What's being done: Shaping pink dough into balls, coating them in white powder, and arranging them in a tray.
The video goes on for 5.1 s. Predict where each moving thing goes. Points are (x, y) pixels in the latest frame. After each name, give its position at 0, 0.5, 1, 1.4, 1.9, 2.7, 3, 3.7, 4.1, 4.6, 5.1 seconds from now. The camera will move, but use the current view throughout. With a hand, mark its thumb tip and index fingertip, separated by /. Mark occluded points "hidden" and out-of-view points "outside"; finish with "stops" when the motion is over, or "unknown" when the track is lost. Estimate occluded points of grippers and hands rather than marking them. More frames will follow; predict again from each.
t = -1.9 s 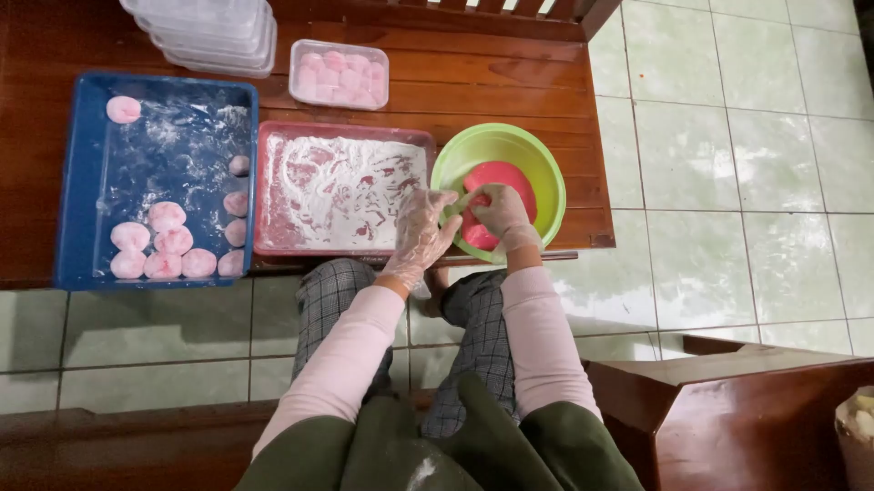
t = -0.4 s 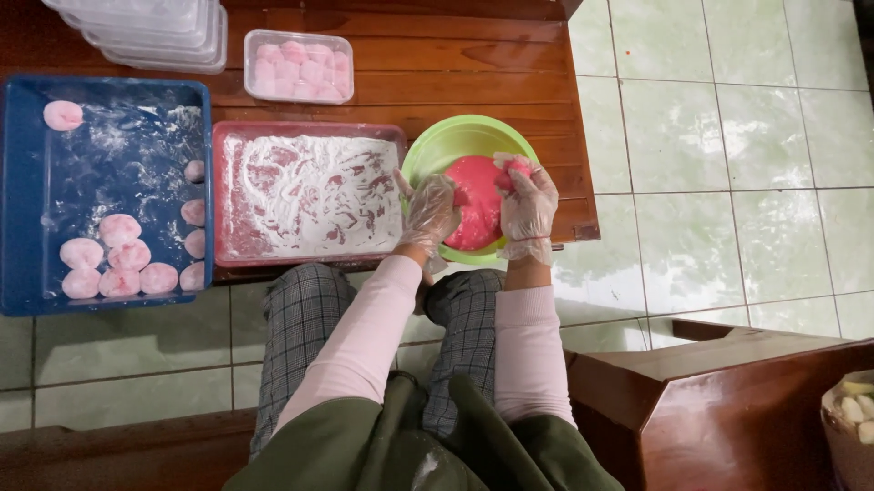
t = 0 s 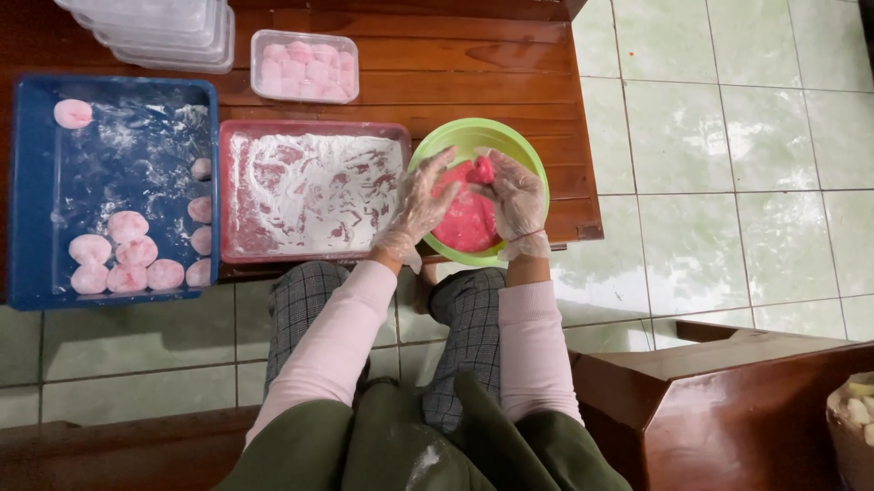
small piece of pink dough: (482, 170) (359, 214) (311, 258) (314, 263) (344, 247) (341, 233) (315, 231) (345, 236) (358, 224) (348, 234) (326, 232)
left hand: (460, 180)/(454, 146) (357, 208)/(360, 196) (289, 262)/(307, 262) (311, 261)/(320, 256) (336, 249)/(341, 246) (350, 238)/(352, 239) (321, 238)/(328, 230) (346, 236)/(352, 241) (345, 230)/(347, 230) (314, 260)/(333, 261) (318, 231)/(329, 227)
right hand: (491, 182)/(493, 154) (423, 187)/(423, 165) (308, 259)/(312, 237) (303, 287)/(309, 226) (355, 229)/(355, 235) (341, 245)/(353, 201) (332, 245)/(329, 214) (345, 234)/(346, 225) (370, 209)/(369, 211) (364, 213)/(371, 209) (347, 234)/(344, 207)

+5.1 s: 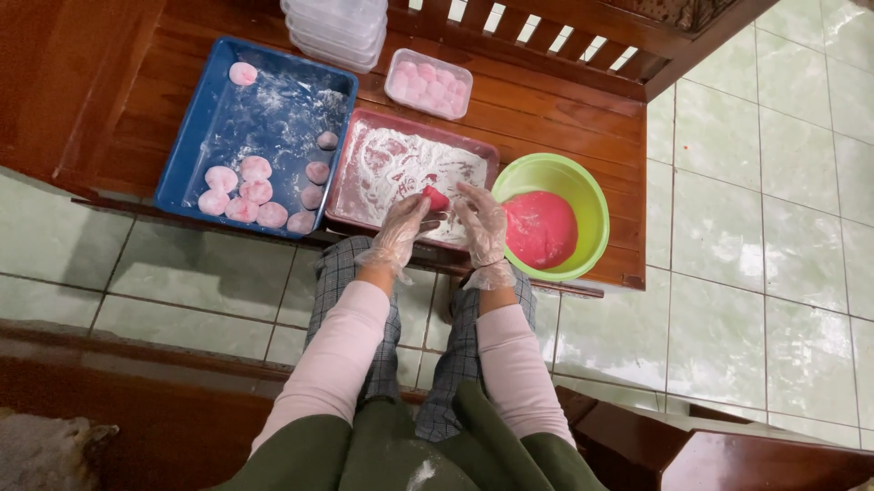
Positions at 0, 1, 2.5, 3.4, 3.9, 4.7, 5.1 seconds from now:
small piece of pink dough: (436, 199) (443, 202) (443, 205) (456, 206) (432, 197) (438, 202) (443, 199)
left hand: (431, 196)/(437, 197) (439, 194)/(437, 196) (452, 203)/(448, 200) (448, 206)/(446, 206) (436, 194)/(434, 195) (440, 196)/(438, 199) (425, 193)/(429, 196)
right hand: (455, 203)/(458, 181) (458, 200)/(458, 194) (436, 204)/(437, 206) (462, 195)/(467, 195) (438, 203)/(449, 186) (426, 207)/(436, 194) (460, 195)/(462, 197)

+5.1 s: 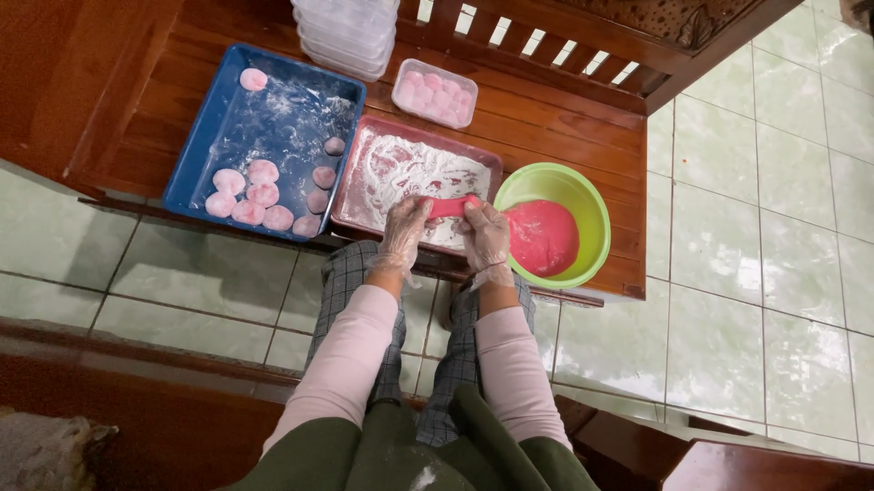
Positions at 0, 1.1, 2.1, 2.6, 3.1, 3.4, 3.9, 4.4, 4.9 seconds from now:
left hand: (431, 201)/(435, 203) (453, 208)/(451, 204) (440, 208)/(442, 207) (430, 203)/(432, 202) (450, 209)/(446, 206) (437, 206)/(441, 199) (455, 214)/(455, 213) (448, 212)/(448, 211) (439, 204)/(443, 210)
right hand: (465, 204)/(467, 206) (443, 210)/(452, 201) (480, 203)/(486, 214) (484, 202)/(491, 215) (444, 219)/(454, 205) (449, 211)/(462, 191) (457, 207)/(452, 208) (491, 200)/(490, 206) (462, 214)/(466, 198)

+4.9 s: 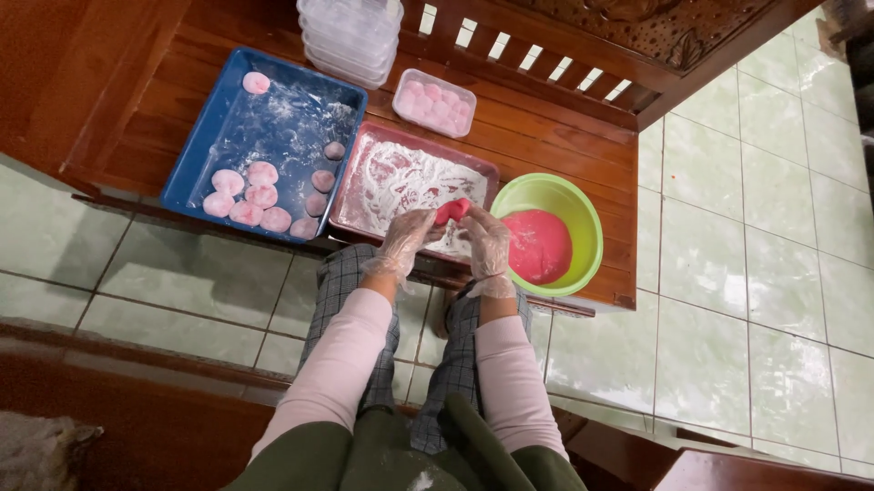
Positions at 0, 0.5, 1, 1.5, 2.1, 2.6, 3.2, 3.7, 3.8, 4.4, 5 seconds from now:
left hand: (436, 209)/(439, 215) (451, 210)/(445, 209) (434, 214)/(436, 213) (421, 203)/(423, 203) (448, 232)/(452, 220) (441, 213)/(442, 216) (426, 203)/(431, 206) (441, 207)/(441, 208) (444, 208)/(445, 211) (444, 209)/(444, 206) (433, 209)/(432, 208)
right hand: (459, 219)/(463, 204) (435, 224)/(447, 203) (444, 220)/(452, 216) (465, 212)/(474, 215) (455, 218)/(461, 204) (435, 218)/(442, 211) (471, 203)/(474, 216) (470, 207)/(475, 204) (452, 214)/(457, 198) (450, 211)/(457, 200) (440, 217)/(445, 209)

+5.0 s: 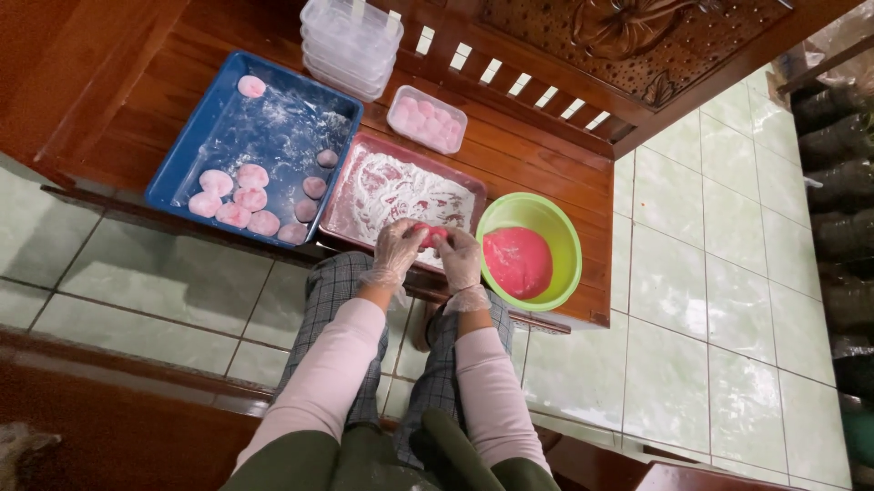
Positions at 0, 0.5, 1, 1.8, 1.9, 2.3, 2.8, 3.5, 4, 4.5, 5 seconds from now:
small piece of pink dough: (432, 236) (437, 230) (438, 228) (433, 235) (437, 237) (452, 241) (455, 238) (438, 232) (436, 237) (444, 233) (447, 237)
left hand: (423, 225)/(421, 225) (412, 220)/(420, 224) (423, 224)/(423, 228) (434, 232)/(433, 231) (433, 234)/(433, 234) (450, 246)/(450, 255) (447, 240)/(446, 247) (434, 228)/(434, 228) (443, 234)/(437, 226) (427, 228)/(430, 224) (431, 229)/(430, 228)
right hand: (430, 234)/(435, 226) (463, 227)/(462, 228) (451, 240)/(455, 220) (430, 233)/(432, 224) (440, 231)/(437, 230) (464, 223)/(461, 235) (472, 226)/(470, 231) (436, 240)/(446, 225) (436, 243)/(439, 229) (469, 227)/(468, 233) (454, 228)/(460, 228)

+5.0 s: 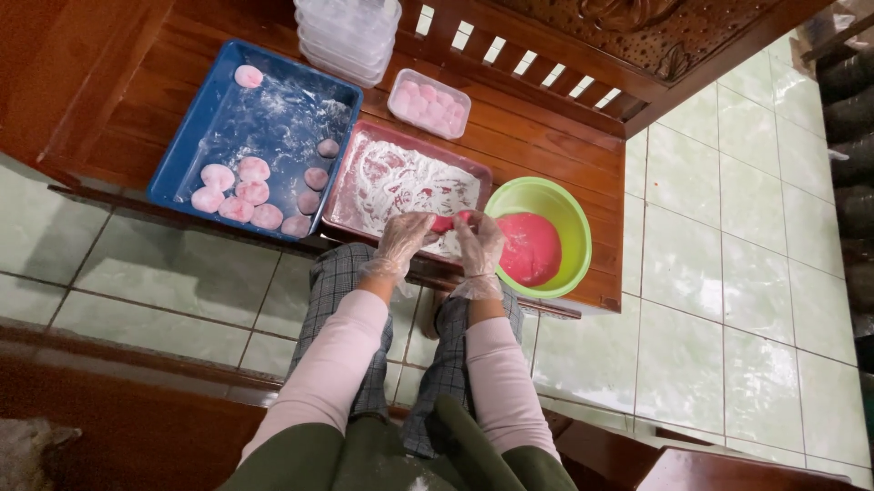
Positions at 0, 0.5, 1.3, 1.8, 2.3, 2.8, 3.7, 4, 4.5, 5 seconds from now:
small piece of pink dough: (449, 222) (427, 217) (434, 221) (443, 222) (448, 219) (439, 219) (439, 224) (440, 223) (450, 222) (440, 218)
left hand: (433, 214)/(432, 214) (428, 215)/(424, 205) (452, 220)/(447, 216) (434, 219)/(436, 215) (421, 212)/(425, 209) (444, 229)/(434, 221) (449, 220)/(446, 221) (437, 223)/(437, 221) (433, 218)/(433, 217) (442, 218)/(437, 218)
right hand: (456, 213)/(462, 212) (459, 216)/(459, 204) (441, 216)/(434, 220) (461, 213)/(454, 224) (482, 212)/(484, 225) (442, 222)/(440, 212) (439, 217)/(435, 216) (456, 215)/(450, 220) (476, 211)/(475, 224) (436, 224)/(436, 210)

